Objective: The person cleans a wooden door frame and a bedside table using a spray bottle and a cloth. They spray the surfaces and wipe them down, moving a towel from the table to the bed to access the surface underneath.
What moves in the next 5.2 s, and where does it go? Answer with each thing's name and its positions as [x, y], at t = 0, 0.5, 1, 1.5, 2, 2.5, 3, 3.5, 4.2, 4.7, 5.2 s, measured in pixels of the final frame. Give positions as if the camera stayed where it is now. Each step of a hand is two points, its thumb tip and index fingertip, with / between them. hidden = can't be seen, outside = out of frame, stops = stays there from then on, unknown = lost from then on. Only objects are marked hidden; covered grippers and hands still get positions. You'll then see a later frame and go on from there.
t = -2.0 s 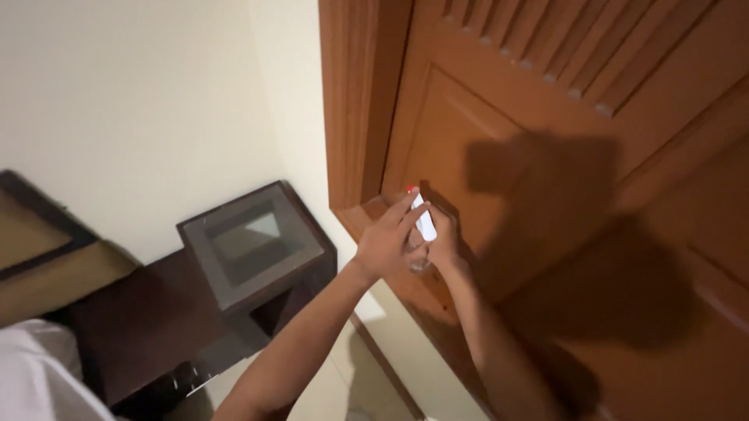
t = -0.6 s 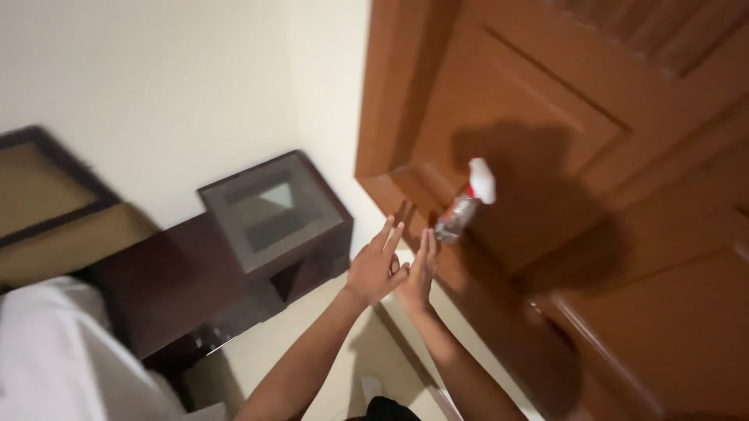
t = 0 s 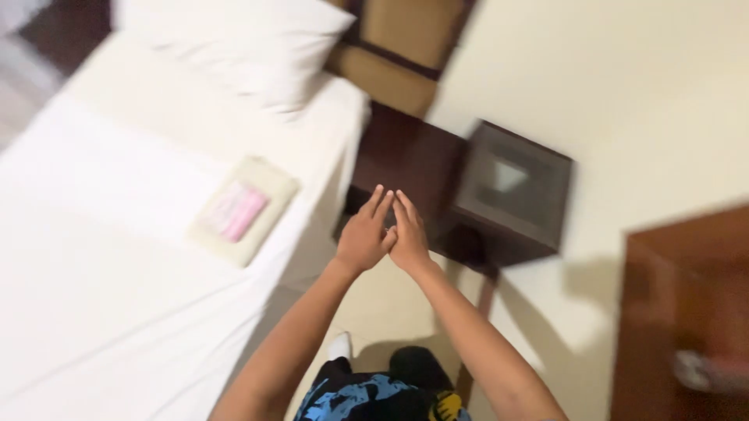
pink and white striped cloth: [236, 212] [236, 212] [236, 212] [236, 212] [234, 206] [259, 207] [431, 200] [515, 194] [513, 202] [515, 201] [509, 208]
left hand: [396, 231]/[389, 193] [295, 241]/[276, 215] [279, 243]/[255, 229] [246, 240]/[227, 221] [236, 226]/[219, 209] [258, 225]/[249, 206] [418, 214]/[423, 195] [505, 208]/[506, 186] [503, 210]/[504, 188] [508, 208]/[506, 187] [503, 213]/[503, 192]
right hand: [391, 227]/[395, 194] [298, 238]/[283, 214] [289, 223]/[273, 205] [267, 216]/[248, 203] [255, 211]/[228, 198] [280, 214]/[256, 199] [441, 214]/[434, 194] [518, 211]/[523, 197] [514, 215]/[524, 196] [518, 213]/[528, 195] [510, 221]/[521, 205]

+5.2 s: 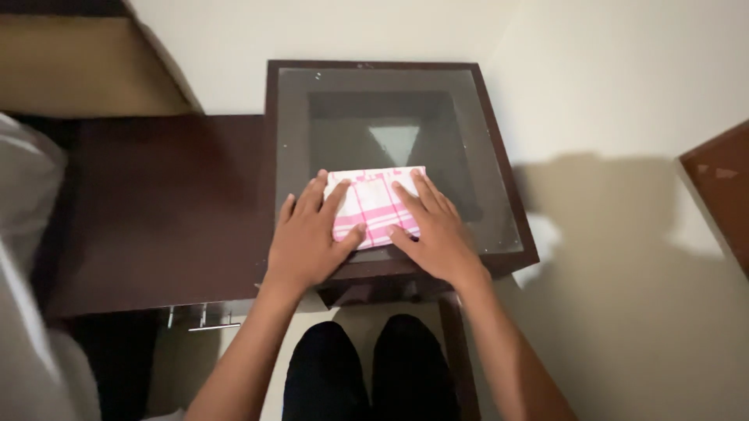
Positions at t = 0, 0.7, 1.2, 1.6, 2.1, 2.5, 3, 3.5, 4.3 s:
pink and white striped cloth: [374, 207] [452, 150] [429, 232] [481, 171] [478, 170] [477, 168] [422, 102] [338, 144] [357, 155]
left hand: [362, 227]/[343, 180] [369, 228]/[342, 181] [353, 223]/[335, 182] [357, 221]/[337, 182] [357, 219]/[339, 181] [357, 221]/[339, 183] [355, 222]/[335, 184] [343, 208]/[327, 167] [331, 197]/[318, 164]
right hand: [390, 233]/[398, 186] [429, 171]/[436, 139] [397, 263]/[417, 206] [460, 191]/[471, 153] [450, 192]/[468, 151] [450, 188]/[466, 146] [400, 125]/[411, 87] [337, 174]/[324, 130] [356, 189]/[345, 146]

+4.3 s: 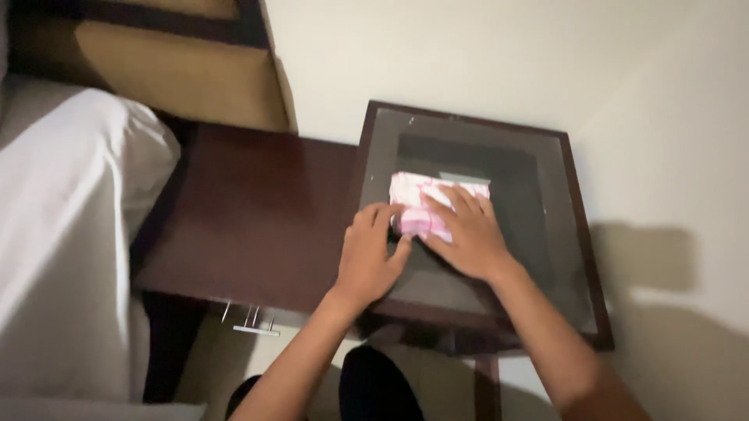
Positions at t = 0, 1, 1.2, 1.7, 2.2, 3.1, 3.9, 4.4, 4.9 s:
pink and white striped cloth: [435, 206] [418, 132] [410, 126] [413, 179] [427, 234] [529, 234] [516, 236] [522, 210] [524, 140]
left hand: [407, 241]/[401, 208] [395, 172]/[386, 146] [389, 169]/[381, 144] [390, 175]/[393, 160] [428, 200]/[429, 185] [445, 227]/[439, 199] [436, 212]/[434, 183] [431, 217]/[429, 190] [431, 218]/[428, 190]
right hand: [426, 236]/[425, 195] [409, 154]/[408, 120] [397, 147]/[399, 111] [400, 210]/[394, 175] [413, 263]/[415, 228] [518, 256]/[523, 220] [502, 267]/[507, 220] [512, 233]/[509, 194] [512, 166]/[516, 133]

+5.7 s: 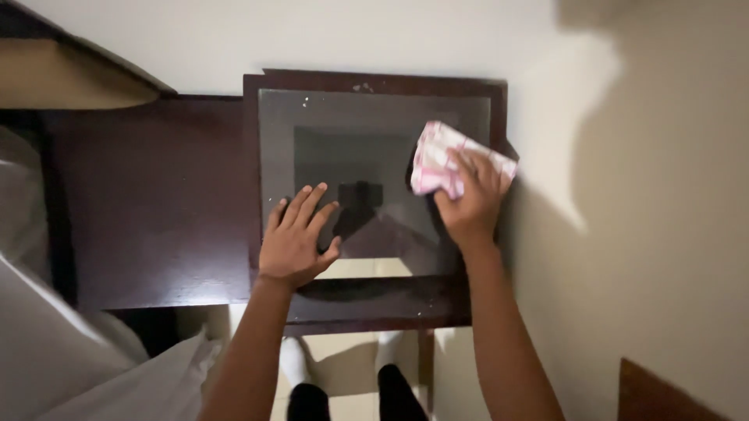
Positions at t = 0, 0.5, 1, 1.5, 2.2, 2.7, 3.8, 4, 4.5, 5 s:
pink and white striped cloth: [459, 163] [359, 304] [449, 227] [434, 178] [288, 279] [369, 251] [316, 108] [320, 142] [304, 146] [283, 133]
left hand: [336, 240]/[332, 203] [329, 236]/[325, 199] [329, 237]/[326, 199] [326, 238]/[323, 200] [211, 282]/[206, 254] [261, 244]/[232, 211] [267, 241]/[246, 208] stops
right hand: [444, 190]/[450, 153] [344, 332]/[345, 295] [435, 242]/[441, 214] [418, 201]/[422, 167] [281, 309]/[266, 274] [357, 277]/[356, 247] [310, 144]/[294, 94] [316, 178]/[296, 131] [285, 186]/[277, 133] [274, 169]/[253, 128]

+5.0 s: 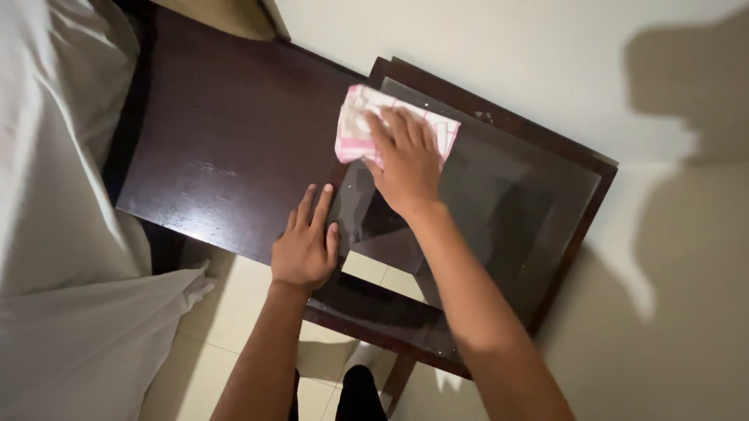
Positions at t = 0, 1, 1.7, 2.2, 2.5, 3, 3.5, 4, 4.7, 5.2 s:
pink and white striped cloth: [393, 130] [551, 220] [482, 312] [590, 187] [530, 252] [581, 195] [519, 268] [518, 251] [258, 286] [245, 182]
left hand: [332, 224]/[327, 184] [332, 223]/[328, 183] [358, 253]/[360, 208] [367, 260]/[375, 214] [365, 260]/[374, 214] [366, 259]/[376, 213] [366, 259]/[374, 214] [367, 257]/[376, 211] [179, 249]/[189, 221] [194, 181]/[192, 147]
right hand: [366, 160]/[369, 114] [522, 235]/[540, 203] [470, 334]/[470, 297] [558, 193]/[581, 162] [504, 266]/[516, 236] [549, 204]/[574, 172] [501, 286]/[505, 251] [489, 268]/[502, 232] [247, 310]/[225, 275] [222, 187]/[245, 155]

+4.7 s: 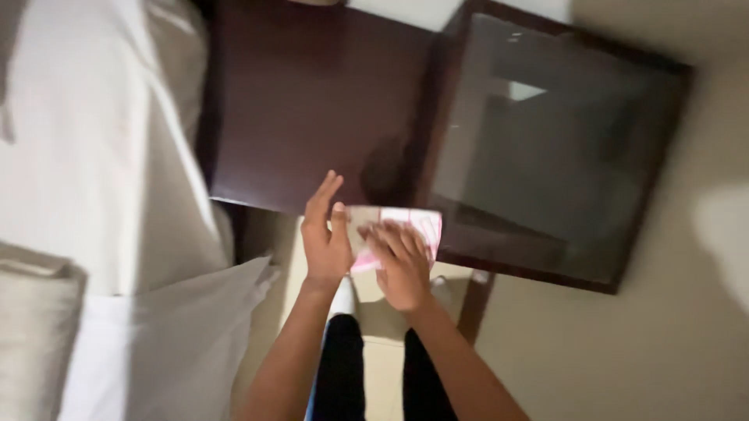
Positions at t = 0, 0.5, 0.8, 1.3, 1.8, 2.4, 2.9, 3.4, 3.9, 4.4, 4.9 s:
pink and white striped cloth: [392, 237] [340, 152] [341, 144] [342, 156] [339, 157] [335, 169] [335, 200] [358, 187] [355, 187] [386, 98] [402, 45]
left hand: [341, 205]/[342, 179] [295, 158]/[286, 127] [300, 161]/[296, 127] [300, 169]/[296, 133] [296, 167]/[291, 132] [291, 173]/[286, 139] [293, 172]/[288, 140] [298, 174]/[292, 140] [300, 172]/[293, 139] [303, 171]/[295, 137] [306, 168]/[298, 134]
right hand: [384, 262]/[364, 231] [319, 161]/[335, 127] [325, 151]/[333, 117] [323, 159]/[336, 128] [320, 161]/[331, 130] [321, 167]/[333, 142] [316, 205]/[331, 178] [346, 188]/[364, 165] [335, 198]/[355, 170] [364, 106]/[391, 83] [380, 49]/[409, 29]

